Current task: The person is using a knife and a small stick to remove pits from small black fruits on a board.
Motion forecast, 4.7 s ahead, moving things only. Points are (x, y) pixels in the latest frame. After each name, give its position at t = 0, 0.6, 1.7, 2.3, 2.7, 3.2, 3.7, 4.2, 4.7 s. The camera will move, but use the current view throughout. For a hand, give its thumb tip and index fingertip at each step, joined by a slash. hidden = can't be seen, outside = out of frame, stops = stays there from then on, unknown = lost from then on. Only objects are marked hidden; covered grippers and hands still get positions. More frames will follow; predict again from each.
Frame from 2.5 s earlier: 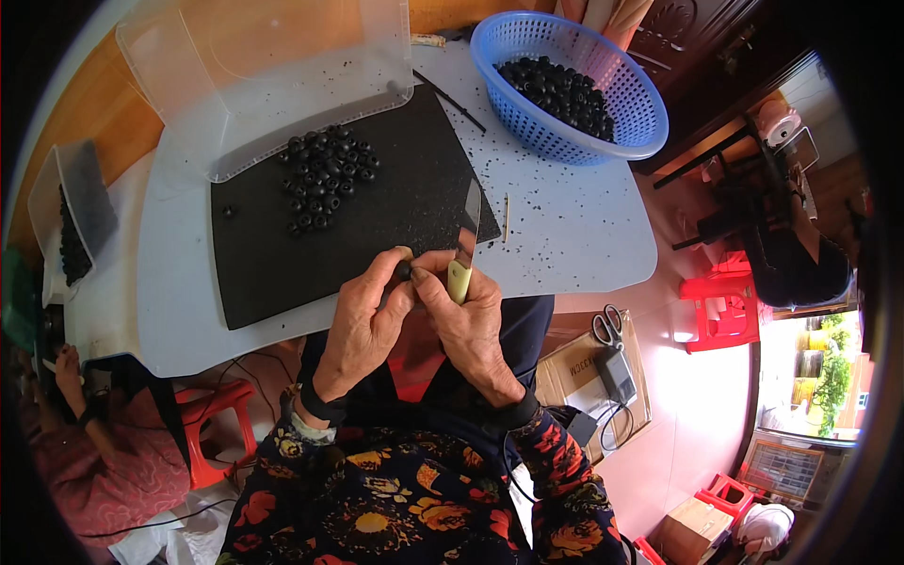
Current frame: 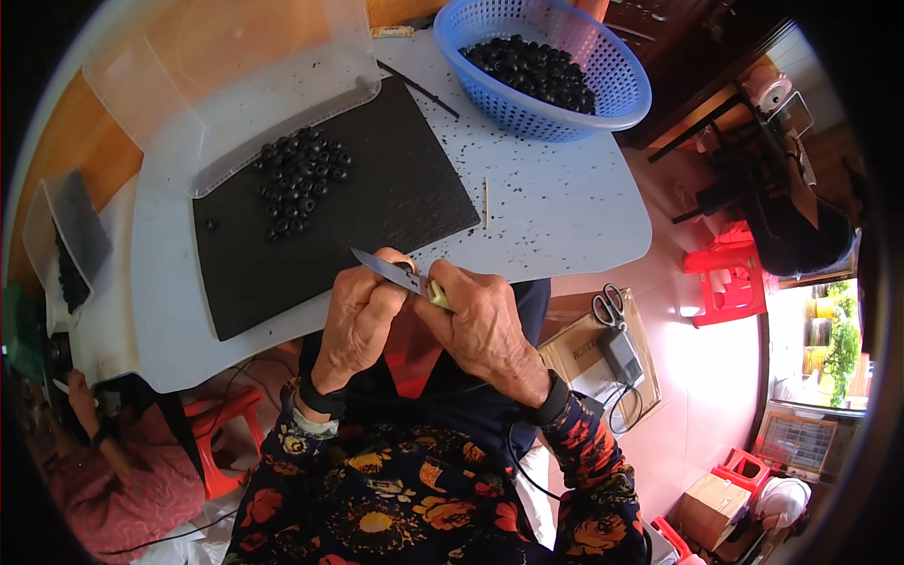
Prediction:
small knife with pale green handle: (405, 280) (477, 231) (414, 269) (471, 235) (469, 167) (324, 205) (336, 180) (386, 225) (418, 232)
small black fruit: hidden hidden hidden hidden hidden (318, 214) (330, 216) (357, 245) (382, 255)
left hand: (400, 279)/(414, 279) (409, 292)/(424, 288) (402, 270)/(411, 266) (415, 286)/(424, 274) (393, 275)/(403, 265) (317, 277)/(343, 277) (321, 273)/(343, 277) (352, 262)/(370, 248) (377, 268)/(396, 265)
right hand: (418, 304)/(437, 292) (465, 241)/(475, 262) (418, 292)/(440, 288) (438, 262)/(447, 256) (443, 195)/(456, 185) (328, 221)/(322, 202) (336, 228)/(341, 216) (366, 261)/(366, 240) (392, 271)/(390, 248)

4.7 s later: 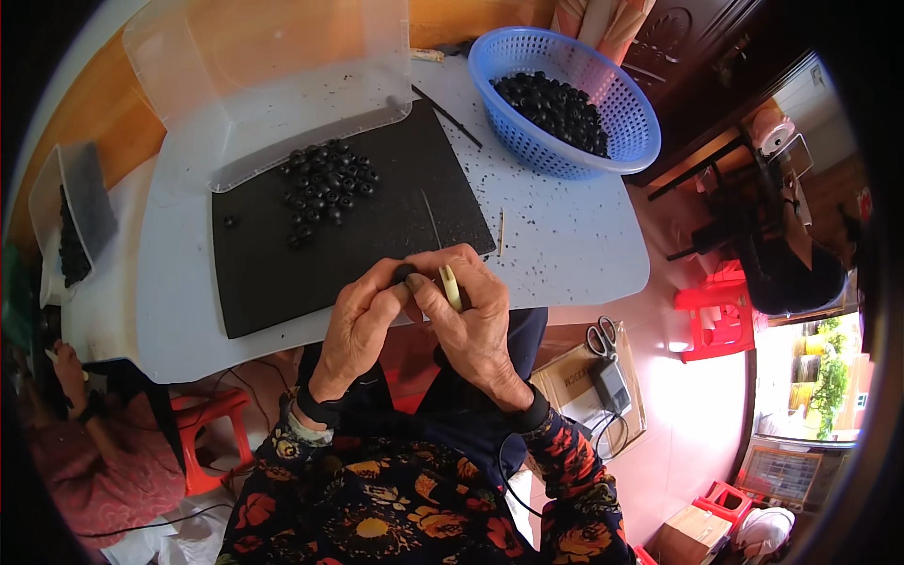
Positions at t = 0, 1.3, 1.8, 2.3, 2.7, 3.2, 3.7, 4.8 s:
small knife with pale green handle: (441, 254) (411, 294) (450, 265) (430, 301) (423, 300) (477, 266) (519, 202) (410, 203)
small black fruit: (404, 273) (413, 283) (432, 330) (415, 294) (421, 290) (420, 304) hidden hidden
left hand: (399, 284)/(415, 283) (408, 297)/(415, 281) (429, 343)/(442, 327) (413, 306)/(424, 292) (414, 307)/(426, 283) (426, 312)/(434, 300) (412, 283)/(416, 267) (373, 262)/(388, 254)
right hand: (413, 288)/(413, 266) (416, 316)/(441, 306) (450, 288)/(462, 300) (429, 318)/(449, 320) (425, 320)/(446, 315) (452, 291)/(453, 293) (484, 208)/(502, 197) (412, 240)/(406, 218)

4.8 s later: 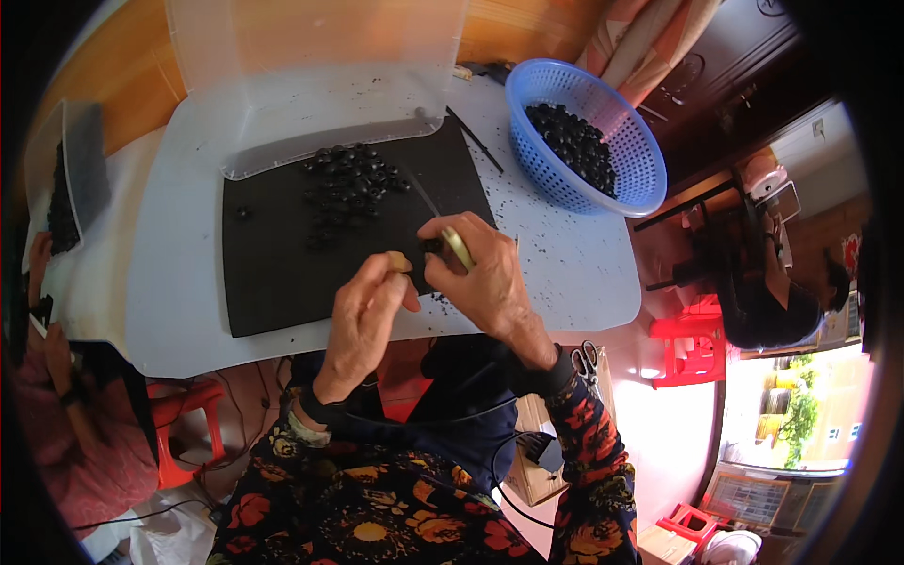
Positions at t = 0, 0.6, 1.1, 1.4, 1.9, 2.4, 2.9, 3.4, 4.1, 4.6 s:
small knife with pale green handle: (439, 220) (500, 267) (484, 294) (450, 304) (446, 301) (508, 275) (504, 274) (450, 323) (443, 318) (444, 314)
small black fruit: (431, 246) (443, 286) (442, 285) (446, 290) (447, 290) (452, 315) (445, 298) (447, 313) stops
left hand: (399, 275)/(411, 268) (434, 292)/(451, 303) (440, 291)/(457, 287) (444, 294)/(460, 286) (443, 298)/(457, 291) (448, 324)/(468, 313) (443, 306)/(464, 301) (446, 323)/(454, 314) (438, 320)/(450, 306) (441, 316)/(455, 303)
right hand: (437, 257)/(433, 235) (458, 298)/(455, 275) (469, 311)/(474, 318) (453, 326)/(475, 323) (446, 325)/(467, 315) (493, 286)/(497, 302) (491, 283)/(497, 299) (450, 345)/(468, 348) (441, 343)/(464, 340) (442, 338)/(464, 333)

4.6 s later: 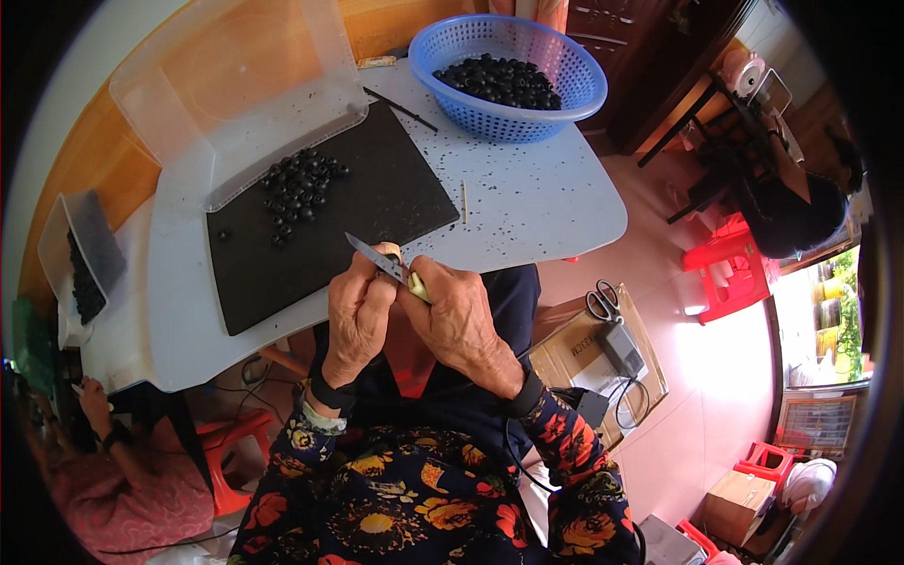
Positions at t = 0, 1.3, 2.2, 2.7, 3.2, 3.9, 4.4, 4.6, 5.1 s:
small knife with pale green handle: (393, 268) (390, 266) (447, 256) (444, 235) (434, 167) (299, 213) (344, 184) (352, 196) (386, 242)
small black fruit: (390, 261) (385, 262) (373, 284) (377, 272) hidden hidden hidden hidden hidden
small black fruit: hidden hidden hidden hidden hidden hidden (328, 228) (335, 233) (348, 254)
left hand: (386, 269)/(398, 254) (381, 269)/(395, 259) (370, 296)/(391, 280) (379, 278)/(394, 264) (354, 251)/(370, 242) (323, 257)/(348, 263) (315, 236)/(347, 240) (325, 237)/(356, 236) (343, 260)/(359, 264)
right hand: (397, 292)/(418, 283) (390, 291)/(410, 280) (412, 280)/(416, 295) (413, 258)/(414, 275) (409, 185)/(418, 169) (322, 224)/(328, 211) (335, 241)/(332, 232) (339, 237)/(336, 233) (385, 262)/(396, 263)

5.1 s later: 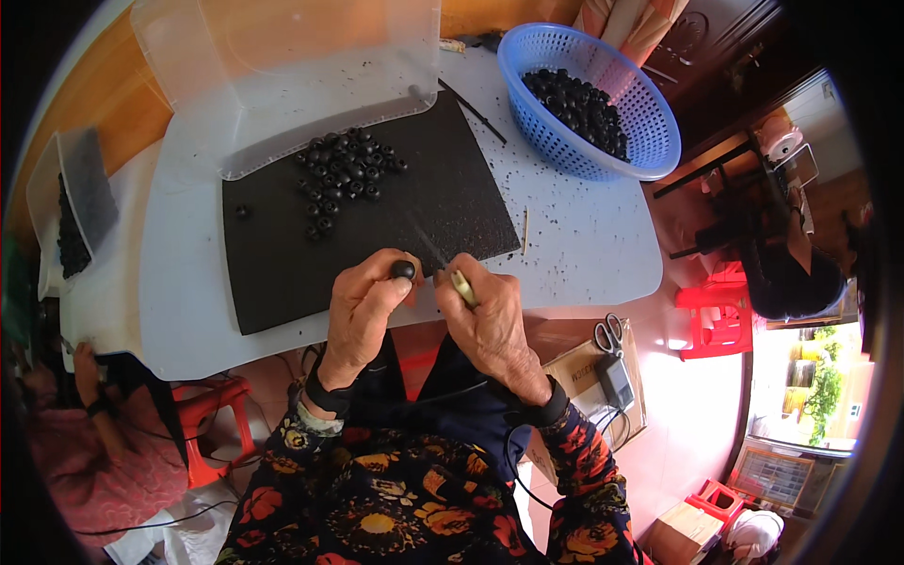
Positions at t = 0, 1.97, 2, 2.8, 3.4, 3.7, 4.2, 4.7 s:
small knife with pale green handle: (444, 263) (477, 232) (471, 239) (426, 289) (425, 286) (432, 268) (425, 283) (425, 283)
left hand: (397, 277)/(412, 282) (404, 299)/(427, 300) (404, 295)/(427, 296) (406, 283)/(432, 293) (408, 293)/(428, 304) (407, 292)/(424, 306) (405, 284)/(423, 304) (406, 280)/(427, 296)
right hand: (440, 285)/(450, 287) (470, 256)/(477, 265) (467, 262)/(474, 269) (431, 302)/(453, 289) (431, 298)/(454, 287) (431, 289)/(456, 280) (429, 300)/(450, 285) (429, 300)/(451, 286)

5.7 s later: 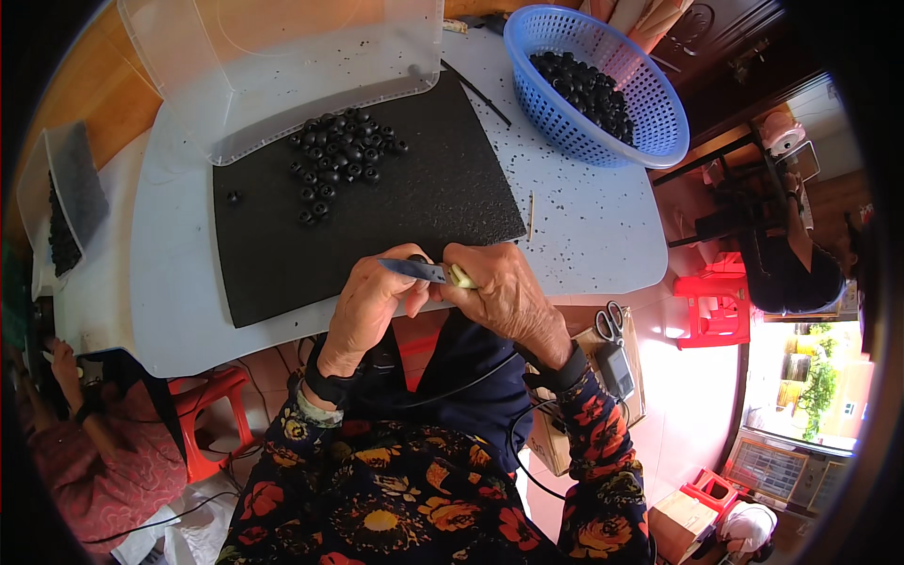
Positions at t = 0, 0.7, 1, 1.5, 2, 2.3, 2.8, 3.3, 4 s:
small knife with pale green handle: (428, 273) (443, 237) (484, 231) (503, 281) (440, 352) (441, 340) (437, 327) (440, 328) (474, 305)
small black fruit: (417, 261) (425, 283) (420, 283) (429, 315) (429, 330) (429, 322) (428, 314) (435, 311) (440, 338)
left hand: (407, 270)/(425, 293) (420, 293)/(440, 293) (416, 295)/(434, 286) (427, 324)/(434, 302) (429, 342)/(438, 320) (428, 337)/(436, 318) (424, 328)/(435, 309) (430, 326)/(439, 304) (448, 358)/(451, 337)
right hand: (432, 288)/(456, 276) (444, 261)/(460, 259) (448, 257)/(454, 266) (448, 308)/(438, 330) (433, 367)/(446, 363) (436, 359)/(457, 356) (434, 349)/(453, 343) (434, 347)/(451, 340) (459, 319)/(465, 329)

